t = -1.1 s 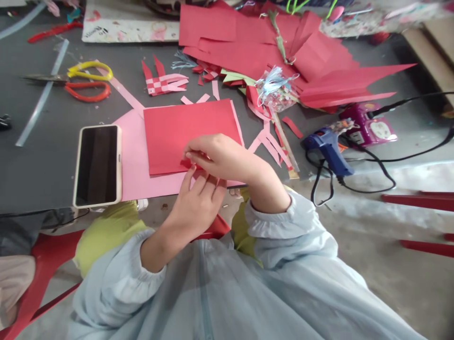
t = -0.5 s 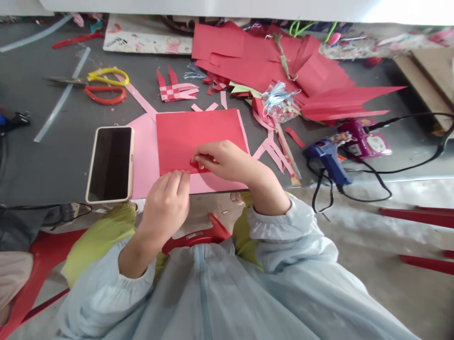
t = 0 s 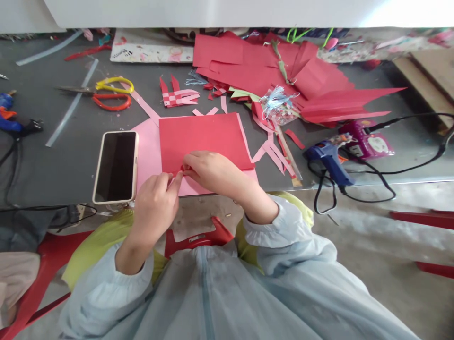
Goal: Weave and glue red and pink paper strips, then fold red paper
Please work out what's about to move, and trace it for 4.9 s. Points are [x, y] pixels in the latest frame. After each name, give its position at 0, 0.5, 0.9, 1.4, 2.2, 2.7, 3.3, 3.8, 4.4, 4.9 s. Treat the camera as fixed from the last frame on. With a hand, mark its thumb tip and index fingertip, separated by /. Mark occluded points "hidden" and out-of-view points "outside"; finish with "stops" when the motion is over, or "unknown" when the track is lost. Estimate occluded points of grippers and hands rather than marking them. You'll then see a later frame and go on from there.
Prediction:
red paper sheet: [204, 144] [202, 143] [201, 144] [202, 143] [203, 141] [207, 143] [226, 156] [237, 188] [234, 228] [219, 187]
left hand: [173, 186]/[181, 173] [181, 177]/[178, 170] [177, 178]/[176, 170] [176, 175]/[173, 172] [181, 171]/[177, 168] [182, 161]/[165, 159] [160, 166]/[154, 153] [134, 200]/[157, 174] [116, 191]/[153, 185] [173, 167]/[171, 165]
right hand: [187, 169]/[189, 172] [209, 170]/[208, 171] [239, 167]/[236, 169] [238, 166]/[237, 164] [228, 163]/[225, 163] [238, 158]/[239, 156] [272, 149]/[280, 144] [298, 184]/[306, 170] [306, 200]/[294, 179] [252, 165]/[251, 162]

